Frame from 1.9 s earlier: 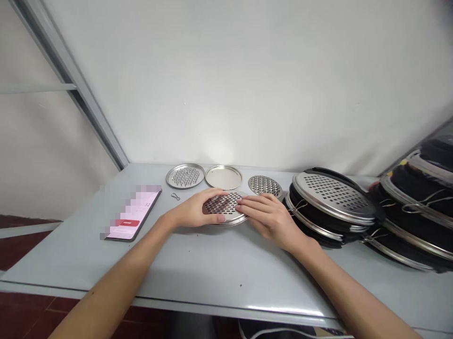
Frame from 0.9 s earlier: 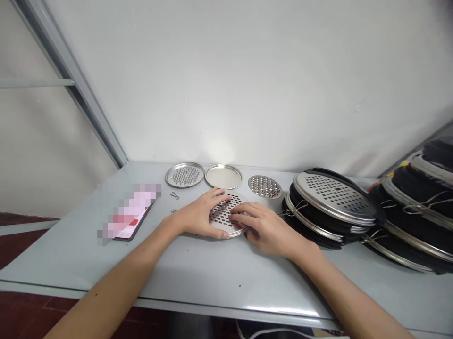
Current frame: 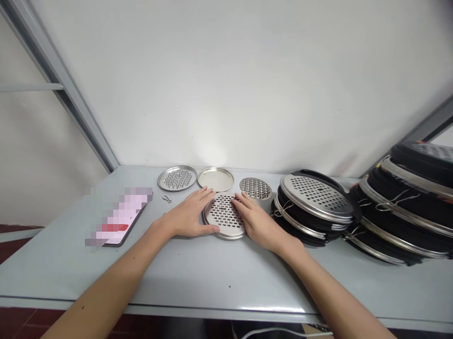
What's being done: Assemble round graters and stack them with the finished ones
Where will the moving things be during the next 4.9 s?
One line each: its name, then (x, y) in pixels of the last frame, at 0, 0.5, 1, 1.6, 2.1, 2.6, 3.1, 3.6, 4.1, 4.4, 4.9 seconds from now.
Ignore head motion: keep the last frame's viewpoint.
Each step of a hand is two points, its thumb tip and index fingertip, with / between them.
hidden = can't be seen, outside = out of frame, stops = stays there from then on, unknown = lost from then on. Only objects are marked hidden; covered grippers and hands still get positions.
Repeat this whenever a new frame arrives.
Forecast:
round black plastic grater base: hidden hidden hidden hidden hidden hidden hidden hidden (307, 170) (301, 162) (257, 140)
right hand: (241, 214)/(231, 201) (229, 218)/(231, 197) (228, 218)/(231, 198) (228, 220)/(231, 198) (229, 219)/(231, 198) (227, 222)/(223, 208) (292, 130)/(289, 130) unknown

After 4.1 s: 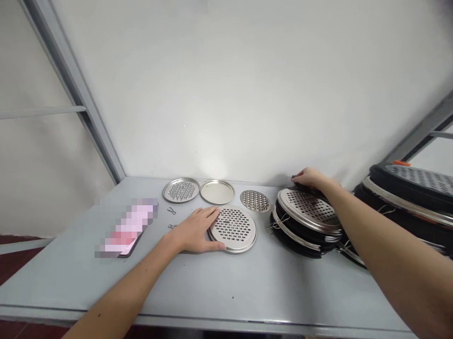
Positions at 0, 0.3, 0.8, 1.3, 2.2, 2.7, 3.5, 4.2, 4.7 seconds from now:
round perforated steel grater disc: (233, 229) (233, 229) (233, 229) (233, 229) (233, 229) (233, 229) (236, 215) (236, 215) (234, 221)
round black plastic grater base: (303, 185) (297, 177) (257, 161) (223, 205) (226, 200) (224, 207) (197, 177) (213, 220) (212, 226)
left hand: (225, 250)/(223, 210) (225, 249)/(223, 209) (222, 221)/(212, 185) (212, 207)/(218, 197) (212, 206)/(208, 181) (219, 222)/(221, 214) (196, 189)/(195, 180) (205, 241)/(210, 235) (207, 247)/(215, 241)
right hand: (289, 174)/(298, 179) (296, 165)/(299, 170) (264, 171)/(255, 155) (233, 215)/(224, 200) (250, 206)/(242, 200) (245, 210)/(237, 203) (242, 228)/(238, 206) (239, 227)/(234, 212) (245, 244)/(230, 226)

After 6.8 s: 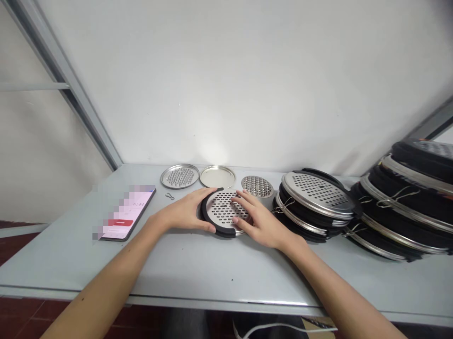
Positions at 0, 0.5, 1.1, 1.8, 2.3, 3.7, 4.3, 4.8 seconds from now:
round perforated steel grater disc: (226, 210) (226, 210) (224, 211) (223, 212) (223, 212) (225, 213) (232, 196) (255, 208)
round black plastic grater base: (207, 216) (206, 219) (205, 220) (204, 222) (204, 222) (208, 224) (219, 200) (229, 211)
left hand: (214, 233)/(220, 189) (205, 231)/(214, 186) (204, 231)/(214, 185) (205, 238)/(217, 189) (206, 238)/(220, 190) (210, 245)/(219, 193) (206, 193)/(214, 184) (223, 239)/(227, 183)
right hand: (234, 220)/(232, 199) (236, 238)/(235, 192) (235, 237)/(235, 189) (237, 236)/(235, 190) (236, 237)/(232, 194) (230, 237)/(232, 197) (241, 206)/(241, 195) (248, 193)/(246, 188)

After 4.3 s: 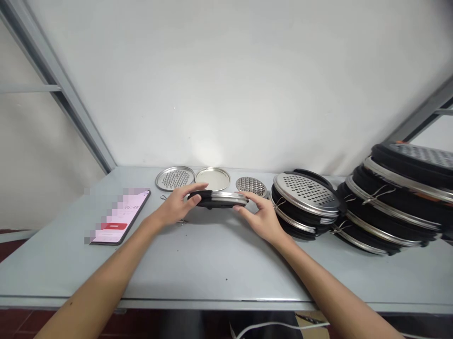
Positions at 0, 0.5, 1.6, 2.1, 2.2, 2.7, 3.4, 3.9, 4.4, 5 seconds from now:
round perforated steel grater disc: (226, 197) (249, 209) (235, 232) (234, 233) (233, 233) (232, 234) (232, 233) (228, 241) (230, 238) (230, 238)
round black plastic grater base: (214, 202) (224, 212) (219, 213) (219, 212) (219, 212) (219, 213) (218, 213) (209, 222) stops
small metal wire clip: hidden hidden hidden hidden hidden (183, 222) (186, 206) (180, 175) (223, 216) (227, 208)
left hand: (201, 195)/(209, 186) (217, 239)/(222, 184) (210, 231)/(213, 192) (210, 227)/(213, 196) (208, 212)/(209, 191) (183, 218)/(186, 210) (187, 203)/(184, 208) (184, 174)/(181, 176) (219, 213)/(219, 211) (220, 214)/(224, 204)
right hand: (235, 207)/(235, 196) (242, 194)/(240, 189) (233, 216)/(230, 200) (231, 231)/(228, 200) (231, 230)/(228, 201) (232, 227)/(228, 202) (231, 227)/(228, 202) (228, 230)/(222, 205) (229, 223)/(224, 218) (233, 210)/(230, 211)

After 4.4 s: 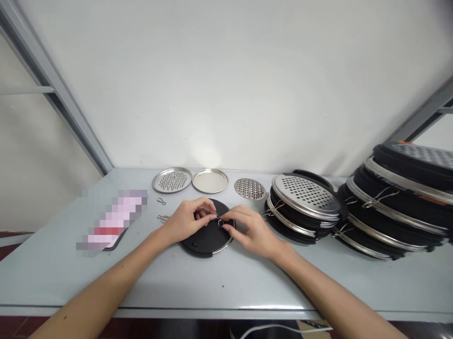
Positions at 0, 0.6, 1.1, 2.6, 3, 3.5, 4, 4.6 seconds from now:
round perforated steel grater disc: (224, 247) (224, 247) (224, 247) (227, 238) stops
small metal wire clip: (219, 220) (223, 212) (236, 203) (235, 213) (235, 213) (235, 212) (238, 210) (241, 208)
left hand: (215, 216)/(215, 214) (217, 217)/(220, 207) (217, 213)/(223, 215) (210, 231)/(215, 202) (209, 231)/(212, 199) (210, 230)/(212, 199) unknown
right hand: (226, 227)/(220, 222) (230, 214)/(227, 215) (239, 200)/(238, 200) (235, 206)/(233, 195) (233, 211)/(234, 198) (235, 212)/(235, 200) (236, 202)/(233, 202) (238, 200)/(237, 200)

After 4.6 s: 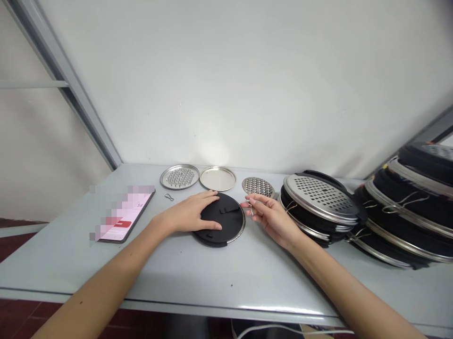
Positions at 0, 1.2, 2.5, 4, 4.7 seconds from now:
round black plastic grater base: (219, 219) (220, 219) (220, 229) (224, 226) (228, 235)
small metal wire clip: (251, 207) (243, 208) (243, 206) stops
left hand: (220, 228)/(221, 198) (216, 232)/(220, 197) (220, 240)/(226, 205) (226, 218)/(223, 210) (230, 226)/(227, 213)
right hand: (249, 199)/(247, 198) (247, 209)/(244, 199) (244, 207)/(243, 200) (244, 207)/(244, 203) (250, 204)/(242, 201)

